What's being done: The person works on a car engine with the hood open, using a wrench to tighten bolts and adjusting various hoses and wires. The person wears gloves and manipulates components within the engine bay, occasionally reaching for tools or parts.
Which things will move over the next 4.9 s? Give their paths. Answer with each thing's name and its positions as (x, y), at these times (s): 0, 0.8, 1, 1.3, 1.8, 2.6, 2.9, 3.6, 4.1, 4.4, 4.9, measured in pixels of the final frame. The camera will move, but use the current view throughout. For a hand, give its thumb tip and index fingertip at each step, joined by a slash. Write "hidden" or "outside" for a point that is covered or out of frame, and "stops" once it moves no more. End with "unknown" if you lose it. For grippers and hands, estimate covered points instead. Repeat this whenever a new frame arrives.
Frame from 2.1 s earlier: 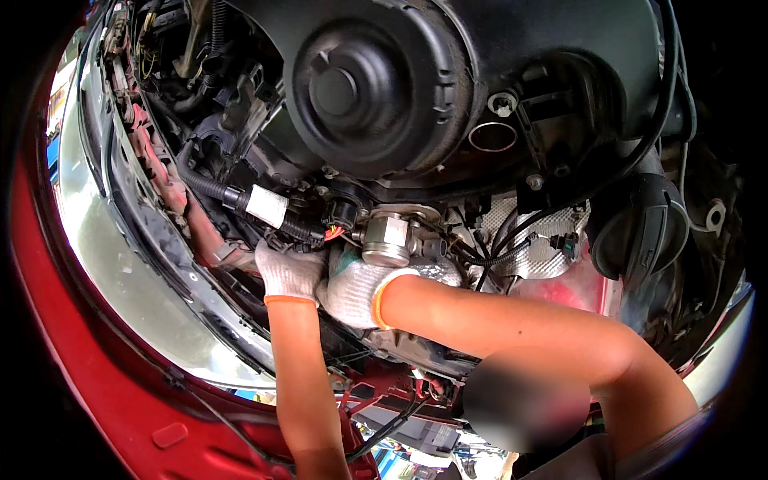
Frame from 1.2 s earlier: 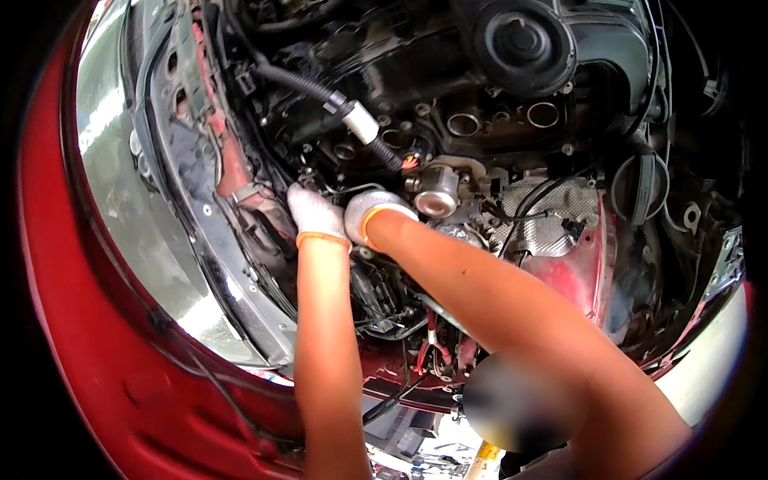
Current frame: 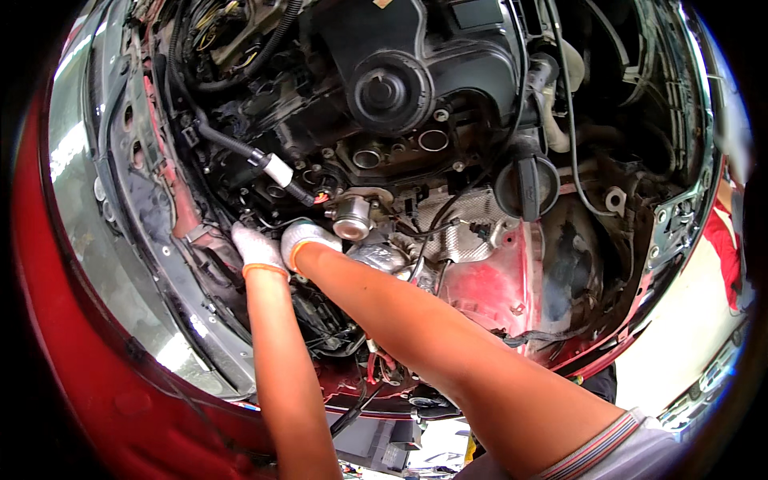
left hand: (238, 215)/(257, 195) (251, 212)/(270, 198) (242, 222)/(260, 208) (238, 224)/(259, 215) (258, 255)/(256, 238) (291, 240)/(295, 224) (304, 247)/(307, 234) (313, 260)/(319, 249) (315, 244)/(312, 237) (310, 243)/(303, 237) (307, 248)/(314, 239)
right hand: (289, 248)/(292, 248) (417, 303)/(404, 288) (517, 285)/(507, 276) (558, 297)/(551, 287) (567, 312)/(561, 301) (583, 331)/(582, 325) (583, 332)/(582, 326) (581, 335)/(582, 329) (583, 337)/(582, 330) (579, 339)/(579, 330) (579, 333)/(577, 323)

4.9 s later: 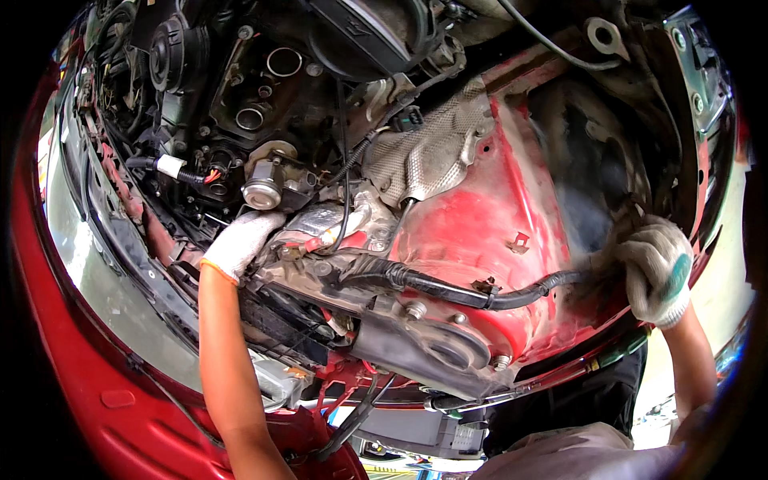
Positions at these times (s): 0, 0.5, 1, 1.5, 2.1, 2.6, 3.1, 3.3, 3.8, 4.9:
left hand: (271, 231)/(281, 220) (277, 229)/(287, 218) (283, 224)/(291, 217) (289, 222)/(293, 219) (286, 222)/(290, 219) (286, 218)/(290, 217) (284, 221)/(289, 217) (284, 220)/(289, 216) (285, 218)/(289, 214) (274, 243)/(282, 226)
right hand: (634, 264)/(629, 250) (413, 188)/(410, 181) (366, 175)/(366, 173) (377, 167)/(378, 169) (367, 171)/(359, 163) (379, 182)/(369, 180) (343, 173)/(340, 170) (346, 169)/(346, 168) (340, 160)/(341, 169) (368, 188)/(371, 185)

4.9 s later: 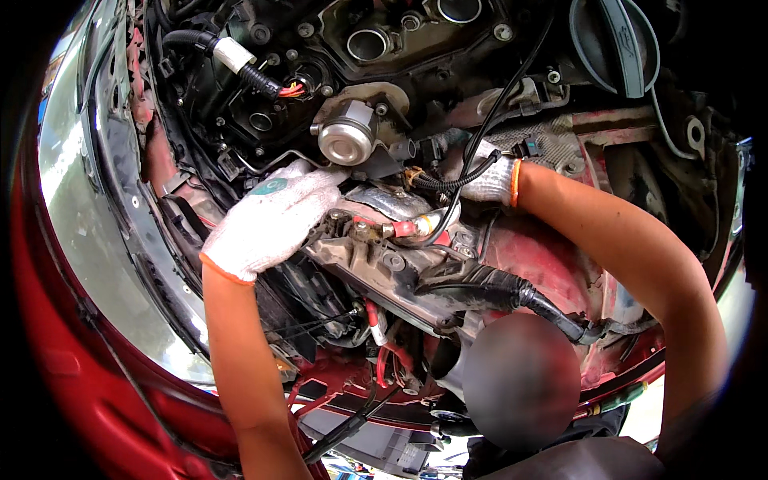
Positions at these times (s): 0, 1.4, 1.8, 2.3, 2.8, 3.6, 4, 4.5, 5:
black sensor cable with plug connector: (427, 149) (422, 135) (461, 122) (532, 175) (466, 175) (393, 177) (306, 195) (271, 176) (245, 162)
left hand: (314, 212)/(331, 194) (333, 204)/(348, 191) (326, 203)/(344, 189) (321, 210)/(340, 188) (337, 197)/(343, 192) (342, 191)/(342, 192) (323, 208)/(336, 175) (242, 199)/(251, 181) (195, 183)/(201, 169)
right hand: (430, 183)/(431, 182) (437, 162)/(429, 143) (491, 167)/(480, 154) (510, 193)/(509, 179) (458, 160)/(462, 150) (434, 197)/(422, 189) (375, 212)/(354, 194) (303, 164)/(291, 156) (290, 178)/(286, 164)

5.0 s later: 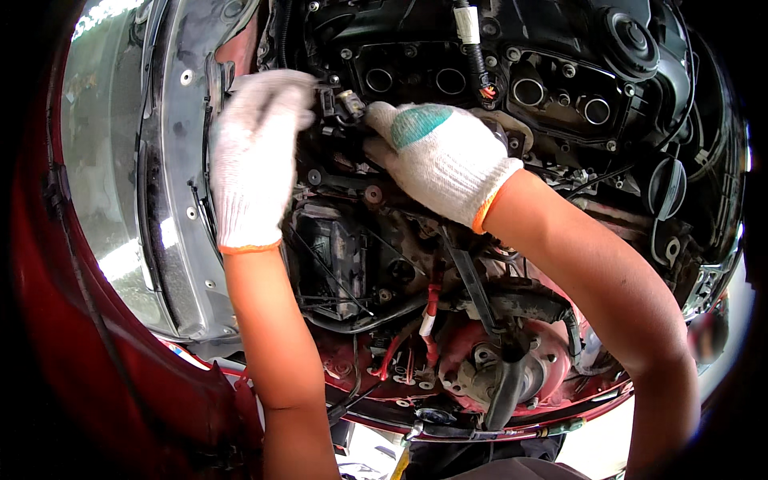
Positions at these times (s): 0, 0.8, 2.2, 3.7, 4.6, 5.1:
left hand: (298, 95)/(308, 84) (307, 114)/(305, 97) (327, 109)/(320, 109) (314, 73)/(308, 83) (324, 79)/(317, 100) (324, 77)/(323, 95)
right hand: (393, 148)/(387, 131) (383, 148)/(383, 133) (400, 139)/(400, 138) (389, 137)/(390, 98) (387, 124)/(383, 116) (388, 124)/(384, 118)

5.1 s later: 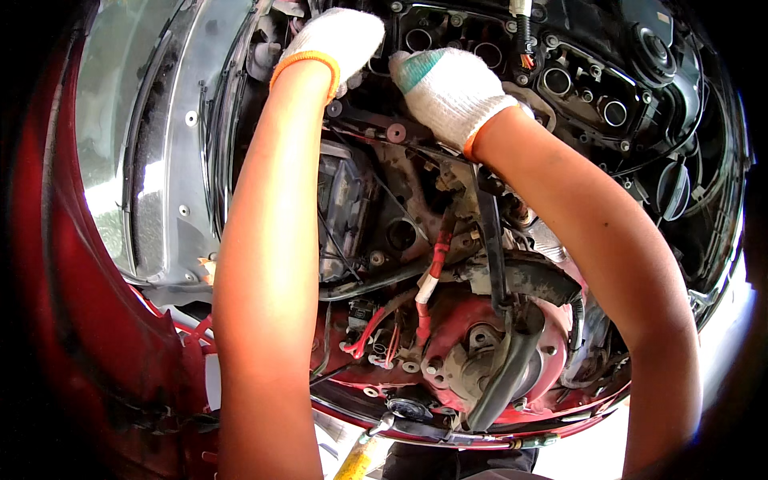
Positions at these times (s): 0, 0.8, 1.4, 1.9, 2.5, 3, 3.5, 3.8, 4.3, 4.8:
left hand: (366, 28)/(357, 48) (356, 29)/(354, 40) (359, 47)/(350, 52) (357, 43)/(344, 64) outside outside outside outside (343, 56)/(362, 25) (354, 66)/(371, 30)
right hand: (417, 84)/(414, 79) (420, 90)/(417, 87) (404, 93)/(397, 89) (392, 94)/(393, 76) (379, 83)/(353, 61) (401, 88)/(383, 67) (389, 77)/(376, 63) (391, 71)/(378, 60) (634, 298)/(630, 284) (553, 222)/(565, 192)

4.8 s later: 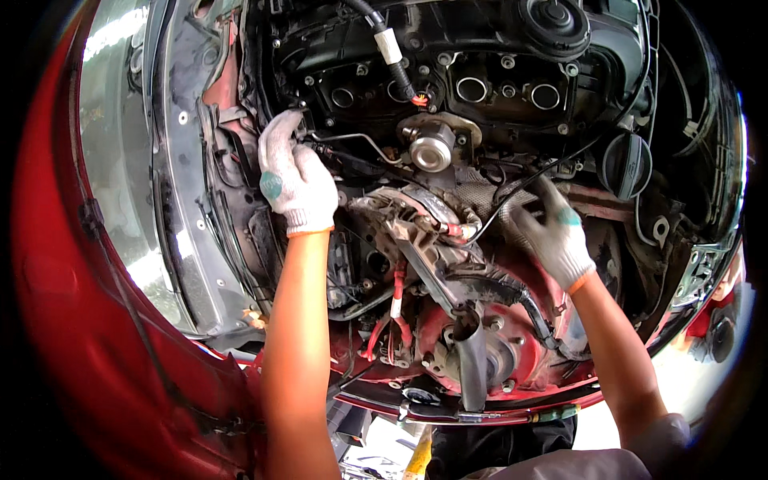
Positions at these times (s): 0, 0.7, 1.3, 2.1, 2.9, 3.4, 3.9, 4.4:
corrugated black wire with teal-tabbed connector: hidden (541, 178) (528, 177) (511, 175) hidden hidden hidden hidden
left hand: (294, 150)/(294, 116) (290, 144)/(298, 116) (285, 140)/(292, 115) (288, 148)/(298, 128) (302, 138)/(310, 123) (322, 126)/(320, 118) (370, 149)/(358, 130) (377, 154)/(364, 126)
right hand: (518, 214)/(529, 178) (524, 203)/(528, 185) (491, 198)/(507, 178) (522, 201)/(514, 178) (608, 330)/(609, 319) (606, 327)/(609, 322) (602, 321)/(602, 315) (604, 319)/(602, 314)

